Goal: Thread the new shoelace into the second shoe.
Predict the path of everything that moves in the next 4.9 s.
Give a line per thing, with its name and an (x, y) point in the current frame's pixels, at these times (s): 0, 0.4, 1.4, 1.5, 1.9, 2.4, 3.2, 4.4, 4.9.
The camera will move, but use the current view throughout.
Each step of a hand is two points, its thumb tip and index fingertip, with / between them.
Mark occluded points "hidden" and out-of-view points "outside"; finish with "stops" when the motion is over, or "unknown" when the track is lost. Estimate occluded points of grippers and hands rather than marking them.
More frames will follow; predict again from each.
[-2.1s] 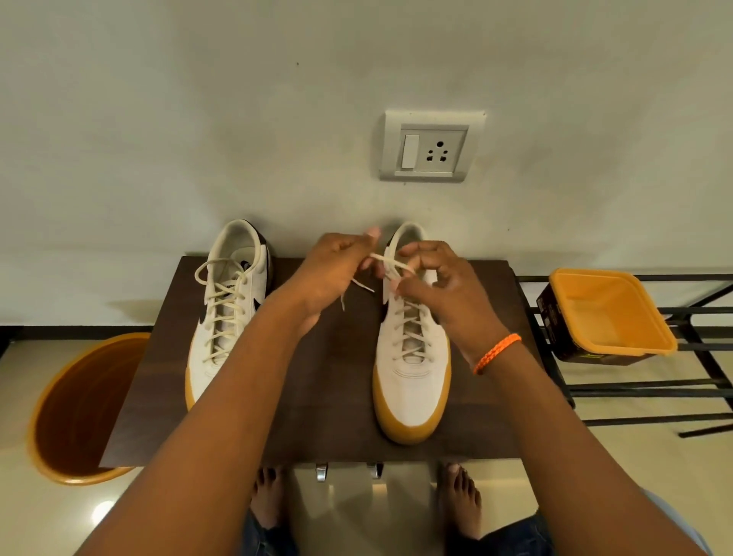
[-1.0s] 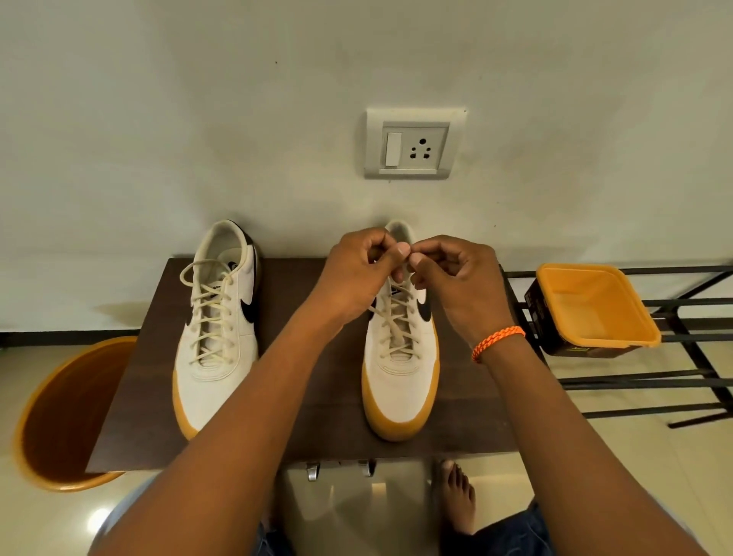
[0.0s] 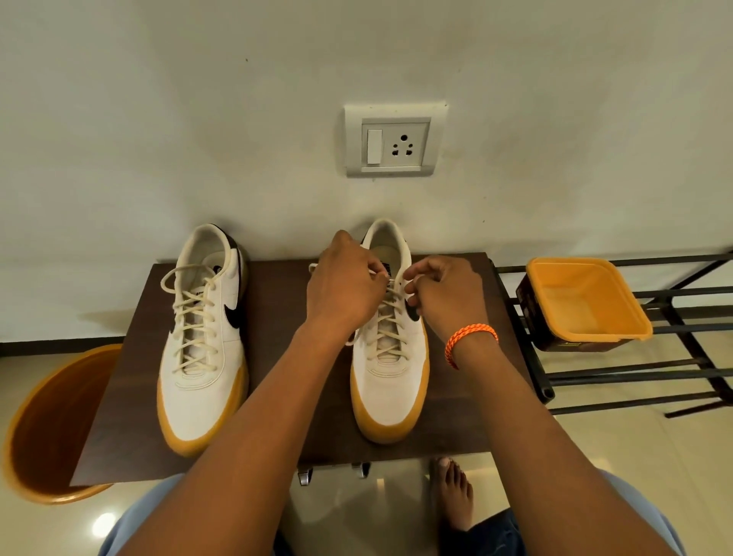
cream shoelace: (387, 306) (391, 307) (397, 296) (398, 294) (394, 295) (394, 298) (395, 297) (397, 300) (393, 303)
left hand: (382, 267)/(381, 272) (387, 272)/(390, 277) (412, 298)/(391, 270) (411, 300)/(393, 275) (408, 299)/(392, 278) (409, 299)/(393, 287) (413, 313)/(402, 278) (406, 302)/(397, 258) (365, 281)/(370, 305)
right hand: (422, 283)/(405, 278) (427, 283)/(409, 279) (429, 268)/(426, 268) (450, 254)/(444, 255) (412, 281)/(410, 279) (409, 280)/(406, 279) (414, 274)/(411, 272) (439, 280)/(451, 270) (415, 287)/(413, 302)

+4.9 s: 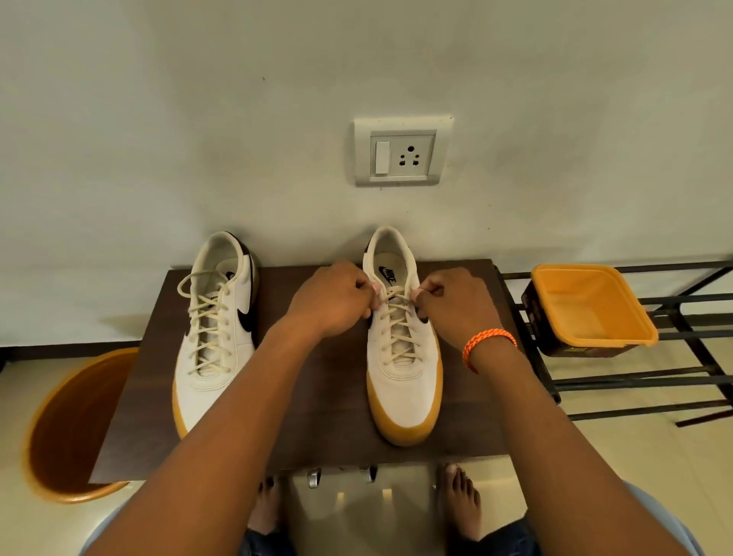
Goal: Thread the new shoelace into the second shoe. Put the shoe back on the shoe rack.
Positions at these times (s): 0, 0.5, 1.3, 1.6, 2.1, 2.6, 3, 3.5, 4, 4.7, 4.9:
white sneaker with tan sole: (401, 343) (401, 343) (401, 343) (401, 343) (401, 343) (401, 343) (401, 343) (401, 343) (401, 343) (392, 316) (384, 318)
white sneaker with tan sole: (213, 339) (213, 339) (213, 339) (213, 339) (213, 339) (213, 339) (213, 339) (213, 339) (213, 339) (204, 322) (206, 325)
cream shoelace: (397, 308) (399, 309) (399, 289) (402, 287) (405, 289) (399, 292) (395, 297) (392, 294) (399, 325) (395, 309) (389, 311)
left hand: (370, 286)/(376, 310) (406, 259)/(408, 272) (405, 179)/(416, 186) (415, 193)/(407, 176) (427, 185)/(414, 164) (418, 206)/(423, 189) (398, 202)/(408, 191) (357, 229)/(378, 226) (384, 251)/(386, 246) (250, 273)/(228, 265) (252, 279)/(239, 261)
right hand: (419, 293)/(418, 307) (420, 259)/(418, 275) (463, 197)/(429, 207) (432, 204)/(448, 197) (435, 192)/(459, 194) (432, 199)/(456, 194) (400, 226)/(389, 228) (396, 233)/(390, 238) (399, 279)/(401, 266) (402, 257)/(409, 260) (395, 255)/(402, 259)

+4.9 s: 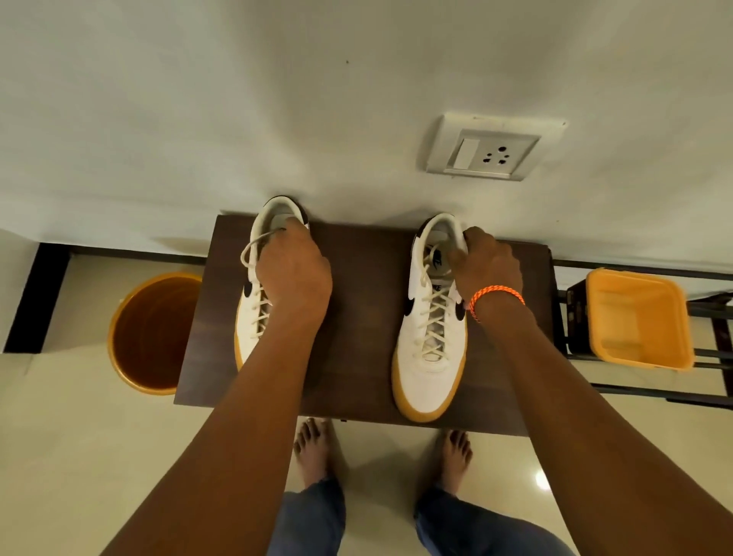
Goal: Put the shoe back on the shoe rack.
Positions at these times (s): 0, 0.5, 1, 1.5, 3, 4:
white sneaker with tan sole: (433, 324) (385, 353) (361, 329) (360, 333) outside outside
white sneaker with tan sole: (263, 296) (353, 288) (355, 264) (350, 263) outside outside
cream shoelace: (436, 310) (399, 318) (361, 326) (361, 330) outside outside
left hand: (305, 255)/(293, 234) (412, 291)/(427, 276) (389, 354)/(401, 367) (430, 346)/(416, 365) outside outside/(713, 371)
right hand: (451, 248)/(456, 248) (458, 318)/(470, 329) (424, 247)/(414, 213) (406, 262)/(407, 269) outside outside

